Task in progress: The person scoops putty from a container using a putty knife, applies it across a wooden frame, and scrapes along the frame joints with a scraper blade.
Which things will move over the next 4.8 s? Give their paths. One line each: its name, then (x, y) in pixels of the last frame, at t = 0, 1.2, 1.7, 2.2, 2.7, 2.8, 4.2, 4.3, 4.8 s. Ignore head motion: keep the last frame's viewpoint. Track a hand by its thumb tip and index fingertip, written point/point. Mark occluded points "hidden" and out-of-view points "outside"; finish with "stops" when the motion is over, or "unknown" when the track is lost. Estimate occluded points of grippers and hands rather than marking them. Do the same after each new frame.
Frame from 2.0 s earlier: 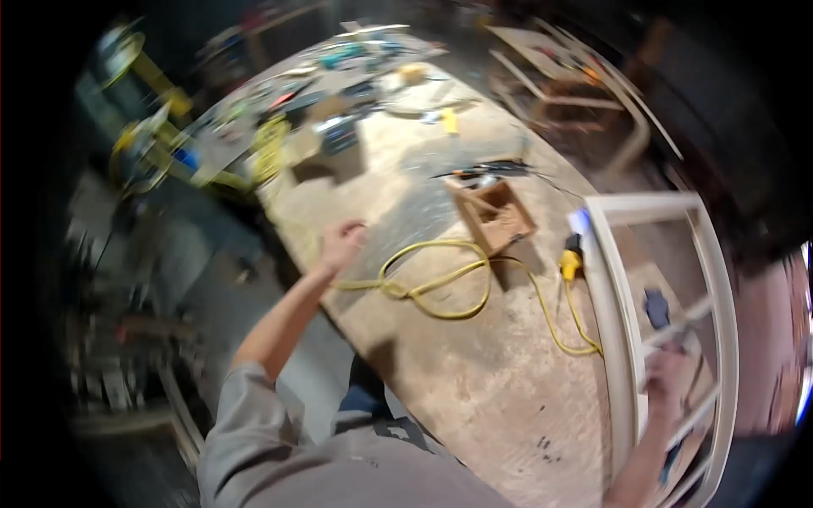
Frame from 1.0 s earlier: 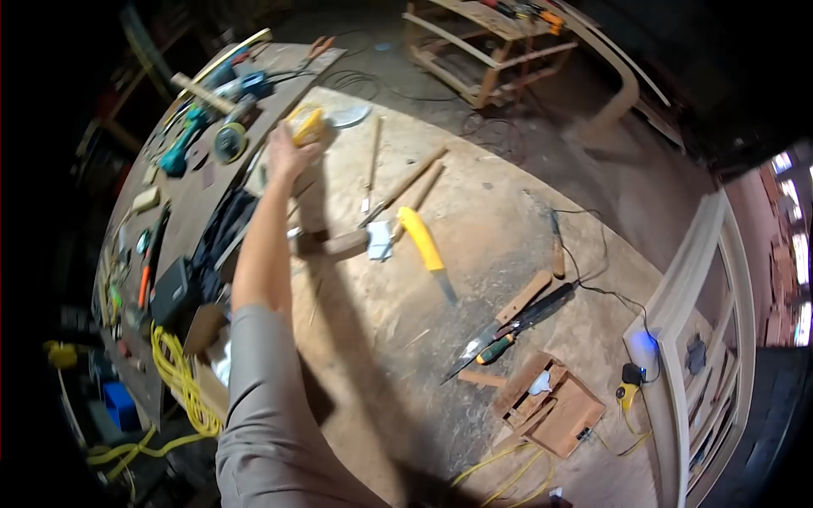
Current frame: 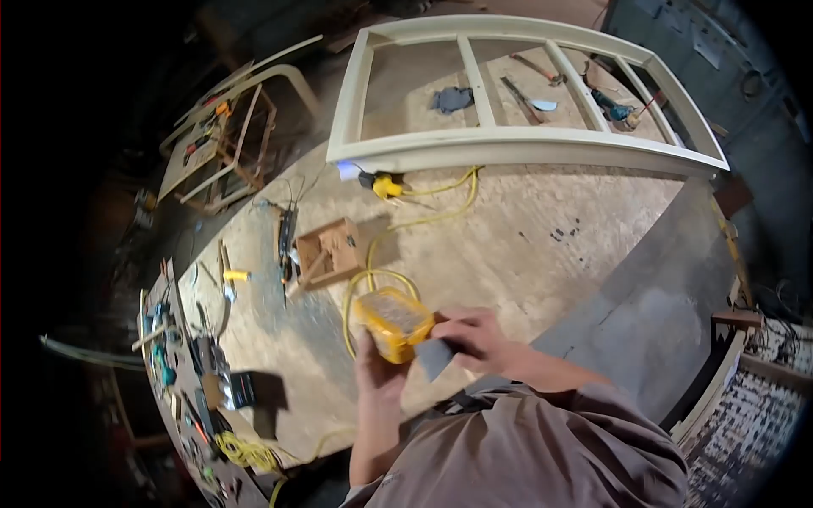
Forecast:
yellow putty tub: (393, 328) (665, 172) (685, 153) (660, 154) (644, 125) stops
wood-handled putty knife: (441, 352) (672, 203) (688, 174) (712, 141) (687, 137) (684, 143) stops
small yellow tub lid: (393, 311) hidden (554, 237) stops
left hand: (361, 331)/(381, 307) (660, 197)/(642, 168) (681, 179)/(671, 152) (667, 146)/(649, 146) (657, 122)/(645, 118) (652, 124)/(641, 123) (655, 120)/(647, 117) stops
right hand: (443, 353)/(429, 332) (669, 198)/(670, 204) (682, 167)/(685, 170) (716, 141)/(704, 140) (689, 136)/(686, 133) (686, 143)/(684, 140) (690, 150)/(689, 149) stops

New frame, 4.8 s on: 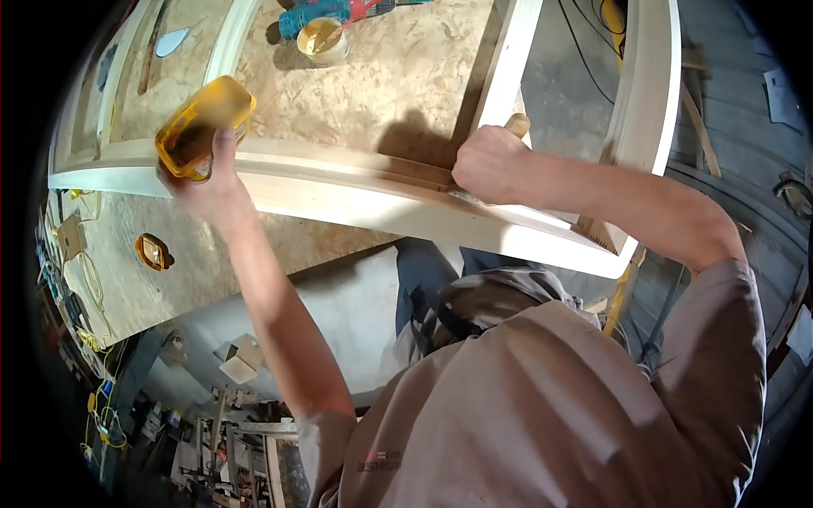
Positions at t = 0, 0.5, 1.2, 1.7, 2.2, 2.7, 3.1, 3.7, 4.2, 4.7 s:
yellow putty tub: (205, 127) (195, 157) (84, 148) stops
wood-handled putty knife: (488, 165) (501, 135) (193, 122) (197, 131) (196, 132) (193, 133) (179, 111) (201, 115) (194, 131) (207, 49)
left hand: (224, 120)/(179, 128) (216, 162)/(167, 167) (91, 142)/(80, 148) stops
right hand: (489, 181)/(487, 177) (519, 132)/(521, 133) (188, 130)/(200, 111) (198, 132)/(202, 117) (194, 132)/(193, 116) (190, 137)/(193, 121) (184, 99)/(187, 88) (197, 137)/(200, 136) (192, 136)/(195, 118) (205, 53)/(205, 40)

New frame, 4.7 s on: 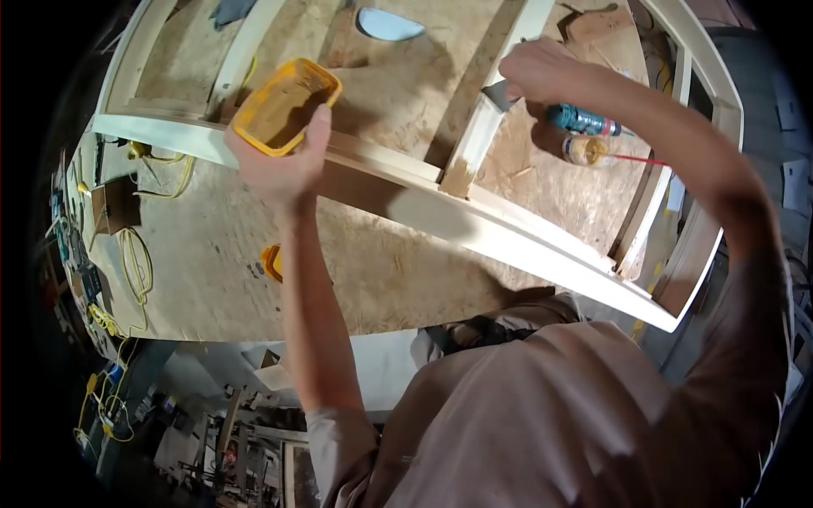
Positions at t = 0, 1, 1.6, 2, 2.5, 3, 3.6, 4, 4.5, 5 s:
yellow putty tub: (287, 107) (388, 97) (387, 107) (311, 95) (317, 96) (314, 97) (313, 98) (311, 99) (313, 96) (445, 116)
wood-handled putty knife: (504, 93) (507, 166) (569, 136) (523, 151) (465, 174) (463, 174) (462, 179) (468, 150) (467, 153) (466, 159)
left hand: (324, 107)/(265, 96) (423, 121)/(345, 62) (409, 130)/(345, 85) (342, 102)/(286, 91) (346, 106)/(298, 90) (344, 106)/(296, 90) (344, 105)/(291, 88) (343, 107)/(291, 90) (345, 105)/(293, 88) (442, 133)/(424, 90)
right hand: (505, 98)/(499, 79) (467, 122)/(481, 157) (561, 91)/(528, 139) (525, 149)/(523, 140) (463, 172)/(469, 165) (459, 175)/(468, 164) (462, 178)/(472, 168) (473, 145)/(484, 140) (517, 104)/(521, 102) (478, 177)/(477, 181)

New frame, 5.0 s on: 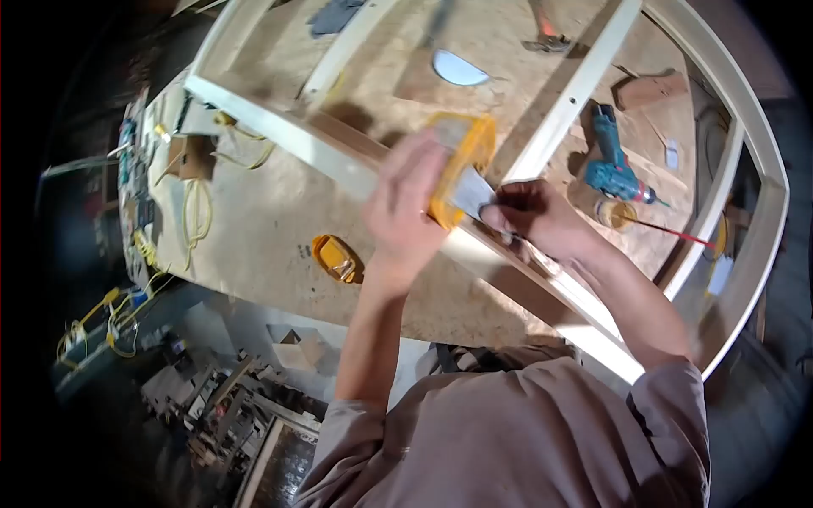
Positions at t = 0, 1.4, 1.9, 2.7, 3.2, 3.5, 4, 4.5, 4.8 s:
yellow putty tub: (460, 165) (227, 72) (229, 74) (226, 75) (225, 75) (222, 86) (235, 86) (238, 85) (232, 77)
wood-handled putty knife: (483, 201) (321, 69) (295, 94) (290, 90) (333, 61) (400, 103) (244, 91) (240, 93) (259, 59)
left hand: (461, 177)/(441, 146) (241, 73)/(219, 72) (241, 77)/(221, 73) (239, 76)/(219, 72) (237, 77)/(211, 72) (237, 89)/(204, 78) (250, 88)/(221, 72) (252, 90)/(225, 71) (244, 81)/(224, 73)
right hand: (489, 217)/(490, 220) (325, 63)/(337, 54) (292, 99)/(302, 95) (291, 79)/(303, 80) (343, 69)/(326, 59) (404, 99)/(401, 97) (237, 81)/(237, 95) (232, 88)/(233, 95) (256, 51)/(260, 64)

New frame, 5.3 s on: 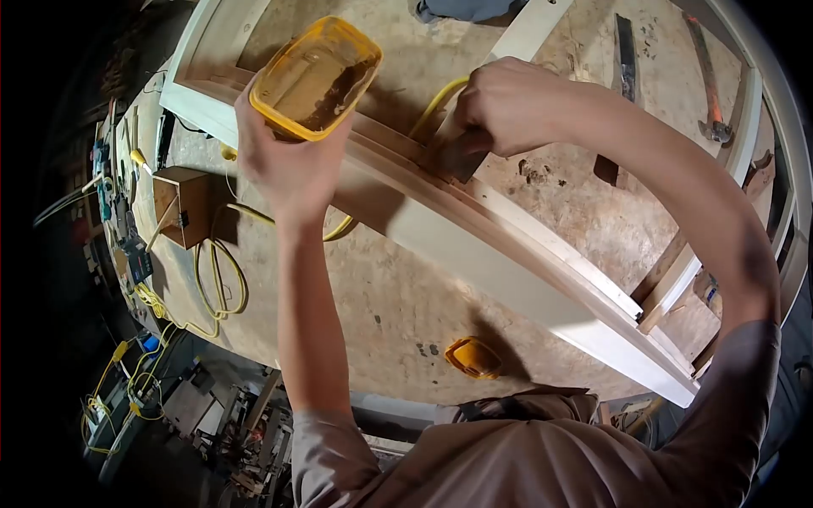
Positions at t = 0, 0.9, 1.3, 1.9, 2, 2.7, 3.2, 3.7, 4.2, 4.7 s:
yellow putty tub: (315, 77) (311, 81) (307, 84) (310, 83) (308, 82) (305, 83) (299, 84) (295, 84) (282, 91) (283, 89)
wood-handled putty knife: (466, 150) (447, 159) (457, 144) (473, 138) (496, 102) (477, 111) (475, 109) (480, 50) (411, 131) (457, 120)
left hand: (344, 98)/(282, 71) (346, 100)/(288, 76) (334, 102)/(269, 73) (344, 102)/(280, 72) (340, 101)/(274, 70) (338, 100)/(276, 77) (334, 96)/(273, 81) (330, 98)/(265, 76) (322, 98)/(257, 87) (322, 96)/(258, 85)
right hand: (473, 144)/(484, 125) (453, 143)/(448, 138) (465, 146)/(485, 125) (495, 124)/(497, 118) (506, 107)/(516, 96) (477, 112)/(482, 108) (450, 134)/(453, 134) (508, 33)/(504, 34) (402, 119)/(405, 122) (498, 98)/(502, 109)

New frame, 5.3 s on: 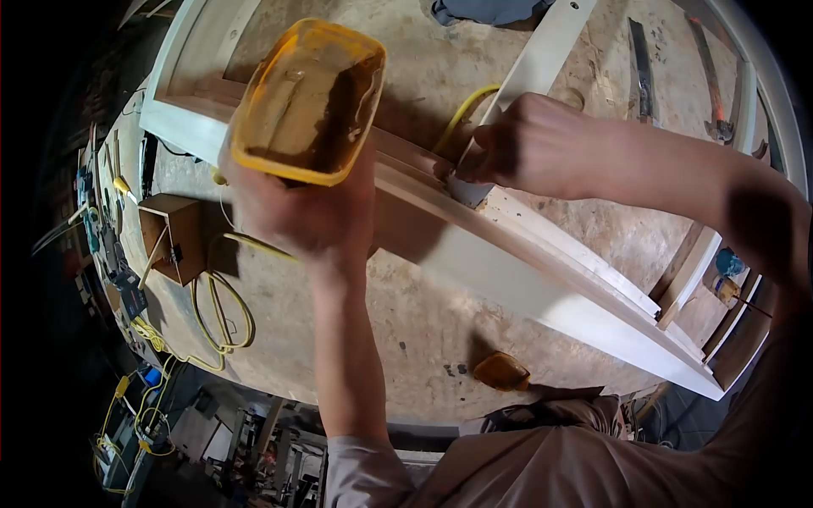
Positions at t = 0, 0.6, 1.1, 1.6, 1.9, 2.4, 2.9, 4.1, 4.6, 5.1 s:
yellow putty tub: (309, 102) (303, 100) (316, 100) (311, 103) (312, 109) (299, 435) (308, 342) (325, 339) stops
wood-handled putty knife: (478, 177) (497, 158) (528, 104) (499, 168) (554, 127) (557, 418) (692, 326) (484, 141) (496, 173) (519, 231)
left hand: (365, 111)/(276, 96) (345, 113)/(269, 84) (343, 129)/(246, 105) (349, 116)/(248, 95) (349, 131)/(225, 111) (339, 494)/(247, 451) (326, 351)/(300, 343) (297, 108)/(291, 110) (286, 110)/(289, 108) (293, 112)/(291, 113)
right hand: (494, 172)/(486, 170) (513, 188)/(524, 181) (580, 104)/(577, 100) (527, 162)/(511, 153) (592, 164)/(542, 127) (590, 426)/(562, 417) (703, 342)/(704, 315) (529, 129)/(526, 126) (533, 203)/(519, 192) (577, 259)/(576, 255)

